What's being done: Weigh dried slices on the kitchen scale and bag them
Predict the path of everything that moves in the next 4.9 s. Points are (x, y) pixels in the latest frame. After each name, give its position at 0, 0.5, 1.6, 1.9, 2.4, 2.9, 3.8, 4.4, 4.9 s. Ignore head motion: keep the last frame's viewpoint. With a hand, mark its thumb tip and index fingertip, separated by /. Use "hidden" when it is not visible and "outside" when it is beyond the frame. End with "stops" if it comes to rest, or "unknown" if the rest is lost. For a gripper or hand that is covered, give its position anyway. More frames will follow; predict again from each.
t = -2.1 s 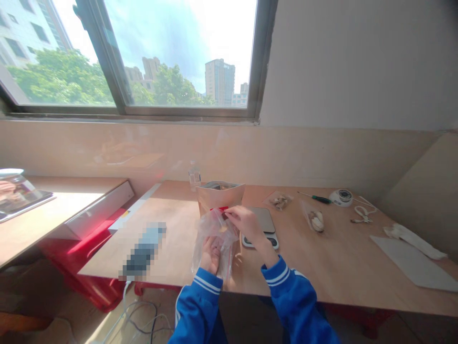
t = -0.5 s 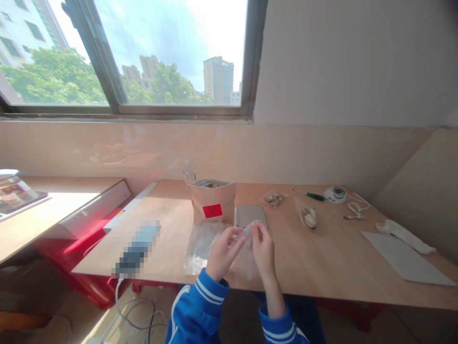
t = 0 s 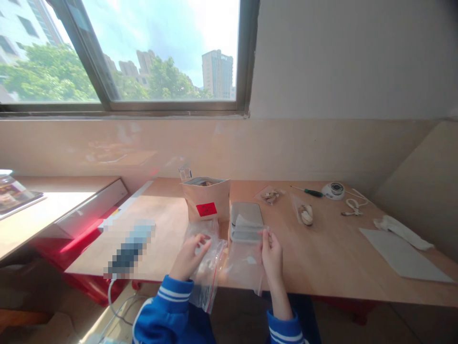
clear zip bag: (245, 261) (245, 262) (200, 238) (199, 240) (193, 247) stops
zip bag for pale round slices: (303, 212) (303, 212) (303, 212) (297, 216) (237, 222) (221, 234) (227, 229) (227, 233) (239, 241)
stack of empty zip bags: (205, 266) (204, 254) (194, 247) stops
left hand: (208, 240)/(208, 240) (199, 246)/(209, 233) (213, 244)/(211, 229) (213, 243)/(213, 231) (230, 233)/(242, 241) (227, 236)/(226, 238) (237, 235)/(235, 251) (233, 241)/(233, 253) (216, 238)/(215, 253)
right hand: (267, 229)/(260, 235) (257, 234)/(254, 235) (281, 218)/(286, 211) (306, 218)/(305, 217) (257, 238)/(250, 227) (229, 245)/(227, 240) (238, 242)/(234, 243) (238, 247)/(239, 257) (266, 236)/(263, 237)

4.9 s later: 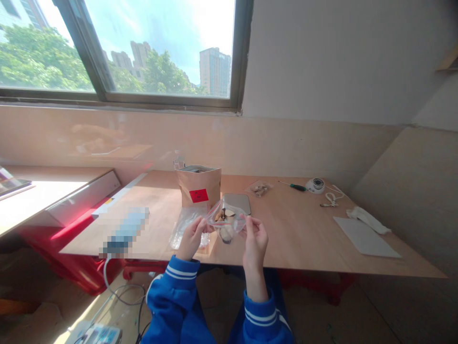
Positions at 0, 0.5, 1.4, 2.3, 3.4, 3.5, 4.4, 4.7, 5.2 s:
zip bag for pale round slices: (226, 220) (215, 222) (201, 218) (200, 221) stops
left hand: (206, 219)/(205, 233) (206, 221)/(217, 216) (194, 212)/(207, 212) (191, 212)/(200, 209) stops
right hand: (250, 216)/(248, 220) (235, 217)/(235, 219) (203, 214)/(199, 207) (206, 205)/(203, 202) (200, 210)/(198, 209) (201, 210)/(200, 210) (198, 168)/(198, 168) (196, 170)/(197, 172) (208, 198)/(201, 202)

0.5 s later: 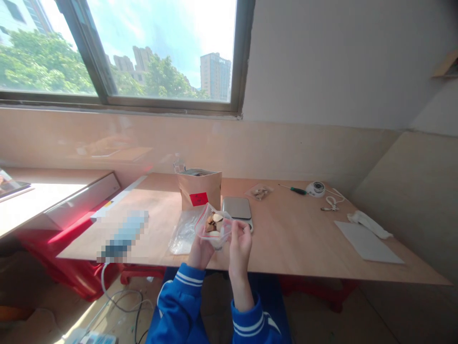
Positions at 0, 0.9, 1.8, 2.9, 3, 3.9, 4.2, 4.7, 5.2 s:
zip bag for pale round slices: (215, 226) (201, 222) (200, 224) (197, 227) (197, 226) (197, 225) (197, 227) stops
left hand: (205, 225)/(217, 220) (194, 215)/(207, 216) (191, 215)/(200, 213) (196, 217)/(196, 212) (194, 217)/(195, 212) (193, 215)/(195, 213) (193, 216)/(196, 214) (192, 216)/(196, 213) (189, 220)/(194, 215)
right hand: (235, 221)/(235, 223) (202, 218)/(199, 210) (206, 209)/(202, 206) (200, 214)/(198, 212) (200, 214)/(200, 214) (198, 171)/(198, 172) (196, 174)/(197, 176) (208, 201)/(201, 206) (191, 222)/(191, 218)

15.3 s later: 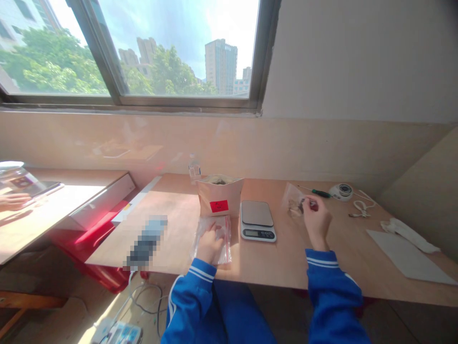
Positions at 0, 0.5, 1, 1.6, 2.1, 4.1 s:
zip bag for brown slices: (294, 202) (255, 260) (234, 239) (260, 241) (252, 242) (220, 229)
left hand: (221, 238)/(223, 227) (251, 246)/(247, 253) (242, 237)/(240, 244) (247, 241)/(244, 249) (232, 236)/(247, 232) (214, 222)/(215, 218)
right hand: (306, 201)/(304, 198) (267, 233)/(274, 224) (244, 244)/(241, 244) (283, 238)/(281, 238) (279, 236)/(272, 233) (252, 200)/(254, 191)

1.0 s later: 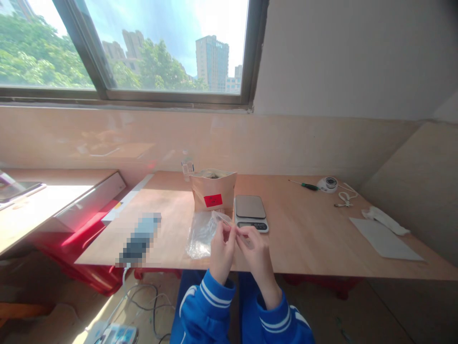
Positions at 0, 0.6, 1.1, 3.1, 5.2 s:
zip bag for brown slices: (228, 227) (252, 228) (245, 230) (215, 222) (221, 218)
left hand: (236, 227)/(234, 234) (240, 230)/(238, 238) (226, 227)/(241, 223) (209, 216)/(209, 212) (208, 217)/(213, 215)
right hand: (238, 234)/(235, 234) (274, 226)/(272, 227) (270, 224)/(264, 222) (245, 192)/(247, 183) (215, 219)/(214, 213)

